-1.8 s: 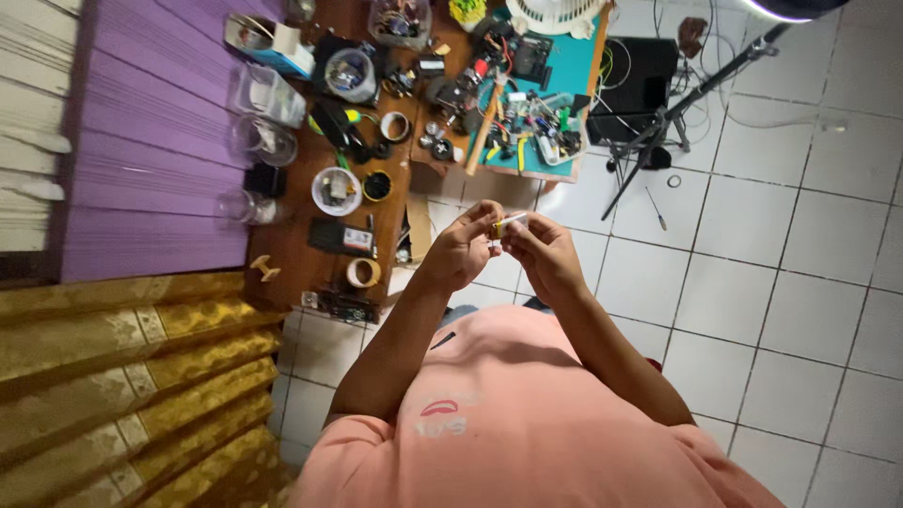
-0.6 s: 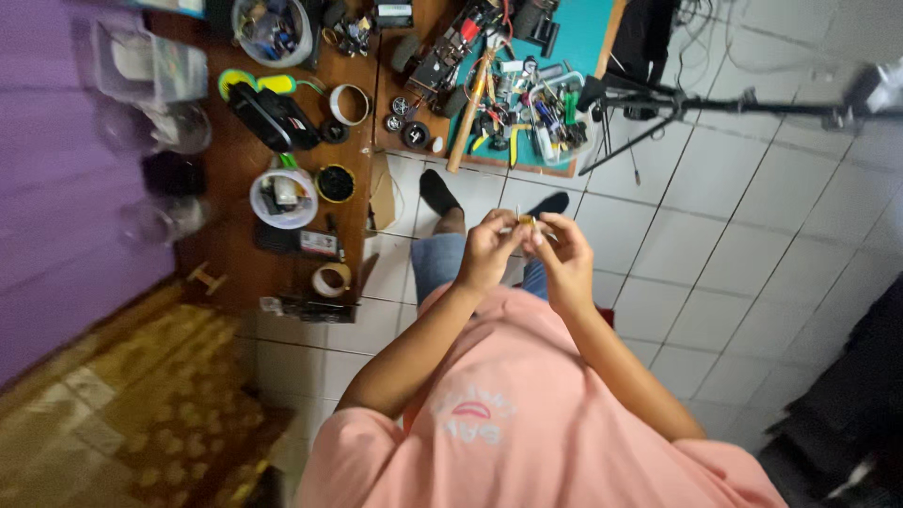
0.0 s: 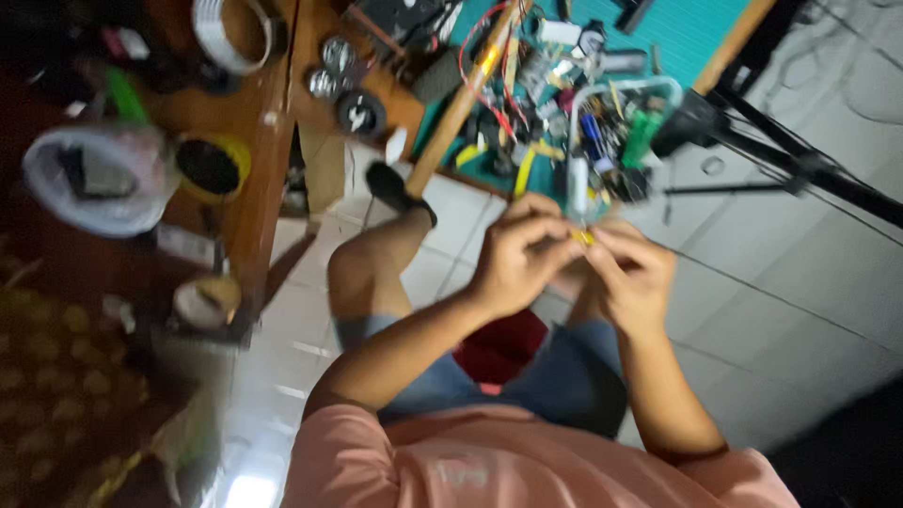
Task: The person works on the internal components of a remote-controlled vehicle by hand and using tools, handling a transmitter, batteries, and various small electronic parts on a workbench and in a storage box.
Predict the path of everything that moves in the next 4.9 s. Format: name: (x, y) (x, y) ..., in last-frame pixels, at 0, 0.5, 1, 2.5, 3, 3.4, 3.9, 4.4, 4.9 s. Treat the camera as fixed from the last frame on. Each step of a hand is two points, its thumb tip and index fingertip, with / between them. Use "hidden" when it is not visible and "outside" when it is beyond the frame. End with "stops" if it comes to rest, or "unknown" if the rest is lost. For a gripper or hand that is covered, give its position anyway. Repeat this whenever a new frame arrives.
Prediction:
small battery with yellow tape: (583, 237) (535, 282) (558, 283) (574, 276) (586, 262) (696, 278) (694, 271) (706, 256) (699, 256)
left hand: (577, 242)/(569, 231) (529, 286)/(529, 273) (489, 324)/(479, 308) (565, 280)/(572, 274) (558, 263)/(563, 256) (553, 262)/(561, 250) (555, 258)/(565, 247) (473, 227)/(475, 221) (504, 234)/(510, 228)
right hand: (591, 247)/(593, 234) (543, 283)/(547, 273) (557, 287)/(556, 276) (583, 266)/(575, 253) (599, 268)/(593, 255) (711, 283)/(708, 273) (701, 275)/(706, 267) (704, 260)/(704, 257) (703, 257)/(701, 249)

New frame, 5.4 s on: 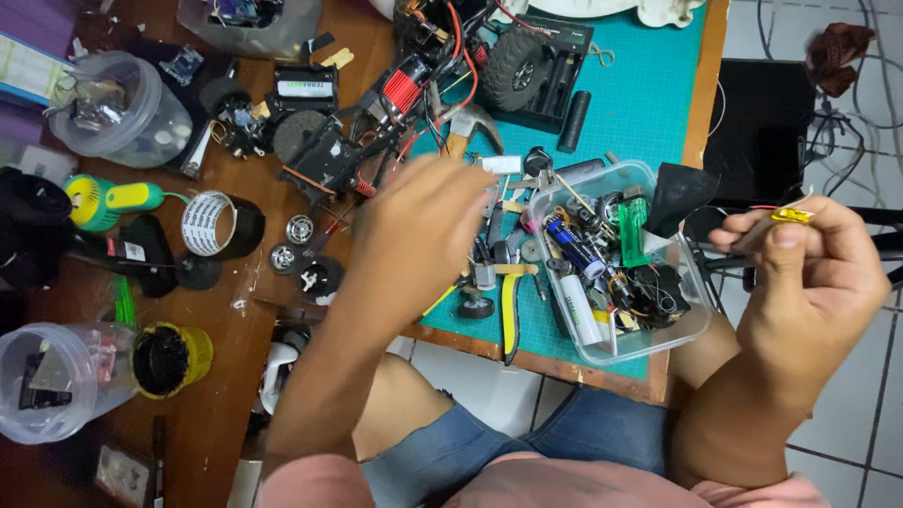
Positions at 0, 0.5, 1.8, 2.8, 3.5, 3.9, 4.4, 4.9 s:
small battery with yellow tape: (776, 222) (759, 219) (675, 255) (492, 189) (490, 184) (487, 187) (487, 183) (477, 188)
flat silver-white battery: (501, 165) hidden (417, 140) (412, 195) (440, 209) (443, 211) (449, 217) (426, 226)
left hand: (480, 202)/(483, 187) (499, 142)/(501, 141) (408, 135)/(403, 106) (408, 196)/(422, 172) (445, 220)/(447, 196) (451, 224)/(450, 200) (457, 228)/(453, 209) (425, 211)/(410, 184)
right hand: (782, 222)/(783, 213) (761, 221)/(762, 217) (678, 254)/(694, 242) (477, 178)/(476, 165) (466, 175)/(471, 165) (466, 177)/(470, 164) (462, 184)/(465, 174) (448, 189)/(452, 181)

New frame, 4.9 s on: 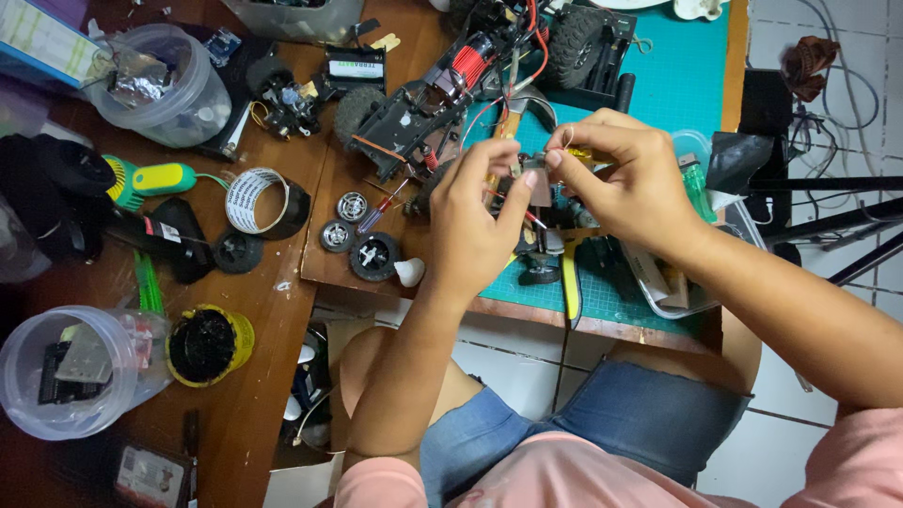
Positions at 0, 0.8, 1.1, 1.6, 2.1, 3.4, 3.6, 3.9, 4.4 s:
small battery with yellow tape: (578, 155) (597, 160) (605, 162) hidden hidden hidden hidden (604, 111) (590, 116)
flat silver-white battery: (536, 188) hidden hidden hidden (564, 168) (554, 158) (552, 156) (563, 141) (549, 152)
left hand: (529, 177)/(517, 150) (536, 163)/(536, 172) (540, 172)/(539, 154) (543, 162)/(536, 155) (542, 154)/(537, 132) (565, 139)/(554, 134) (542, 112)/(525, 117) (455, 107)/(450, 83) (466, 138)/(473, 119)
right hand: (551, 156)/(551, 151) (551, 172)/(554, 153) (560, 158)/(553, 142) (559, 164)/(561, 144) (571, 149)/(569, 134) (571, 135)/(571, 114) (575, 128)/(575, 114) (580, 118)/(579, 113) (564, 131)/(561, 128)

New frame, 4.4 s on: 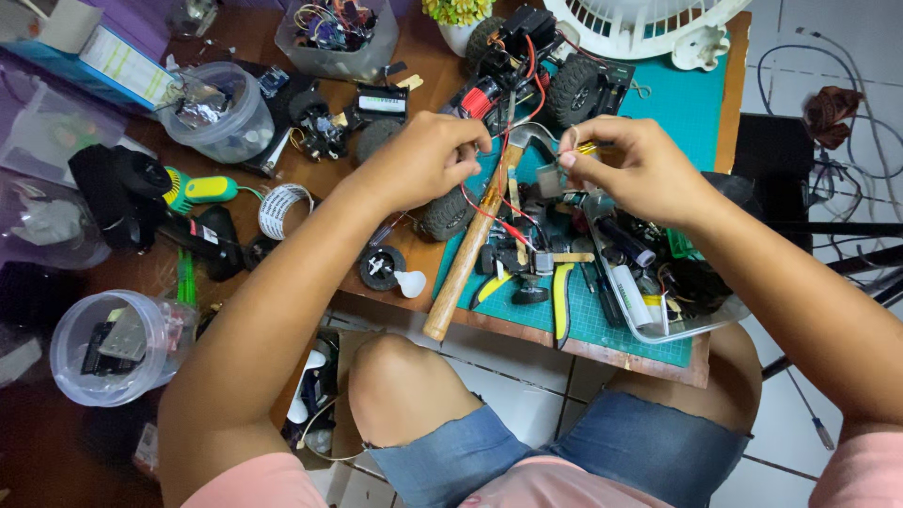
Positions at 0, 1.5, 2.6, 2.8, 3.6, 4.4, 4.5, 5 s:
small battery with yellow tape: (587, 150) (574, 144) (572, 139) (572, 138) (576, 139) (569, 149) stops
left hand: (475, 166)/(482, 150) (525, 141)/(524, 133) (530, 148)/(521, 137) (530, 148)/(521, 137) (513, 115)/(507, 99) (627, 65)/(646, 48) (615, 61)/(627, 52) (610, 59)/(614, 57)
right hand: (563, 162)/(562, 160) (553, 149)/(555, 150) (544, 141)/(545, 150) (544, 139)/(546, 151) (543, 142)/(551, 157) (548, 154)/(558, 155) (546, 155)/(557, 157) (549, 153)/(557, 163)

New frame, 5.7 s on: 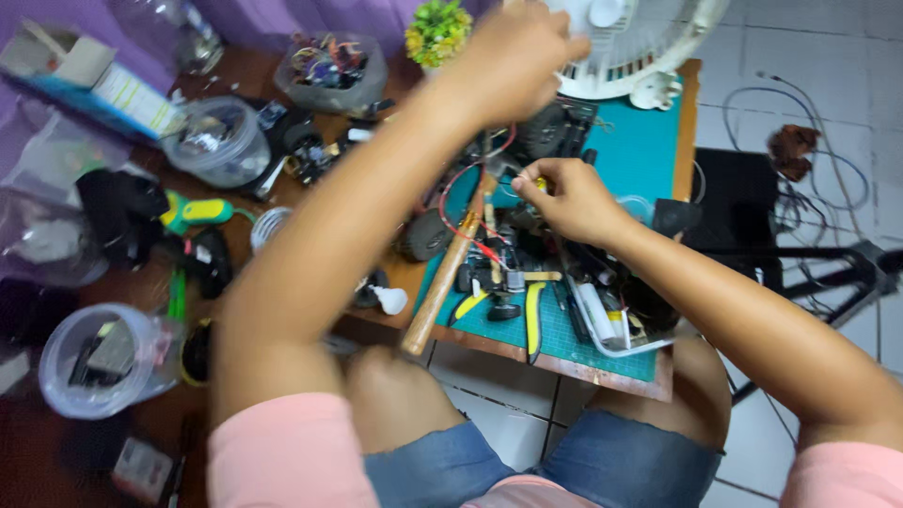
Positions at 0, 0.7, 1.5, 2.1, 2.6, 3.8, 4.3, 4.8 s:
black pistol-grip RC transmitter: (138, 226) (138, 226) (101, 203) (129, 330) (308, 362) (326, 358) stops
left hand: (550, 72)/(571, 53) (191, 303)/(156, 291) (140, 201)/(104, 194) (221, 312)/(229, 311) (354, 376)/(359, 375) (374, 386)/(378, 384) stops

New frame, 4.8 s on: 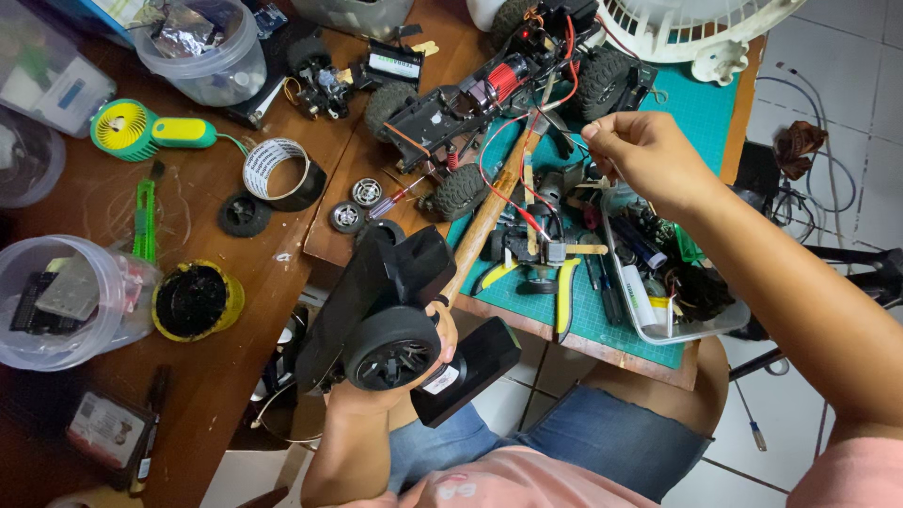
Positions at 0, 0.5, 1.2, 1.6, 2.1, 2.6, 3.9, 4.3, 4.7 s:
black pistol-grip RC transmitter: (391, 319) (391, 317) (392, 319) (393, 318) (392, 318) (391, 311) (13, 77) (49, 97) (66, 117)
left hand: (437, 354)/(438, 352) (440, 355)/(440, 352) (442, 354)/(441, 352) (444, 355)/(444, 353) (443, 355)/(442, 351) (445, 355)/(442, 351) (64, 69)/(0, 72) (100, 93)/(50, 89) (110, 116)/(64, 119)
right hand: (586, 130)/(595, 157) (584, 130)/(591, 155) (586, 131)/(593, 157) (584, 131)/(594, 158) (586, 131)/(592, 155) (586, 130)/(595, 158) (595, 128)/(580, 121) stops

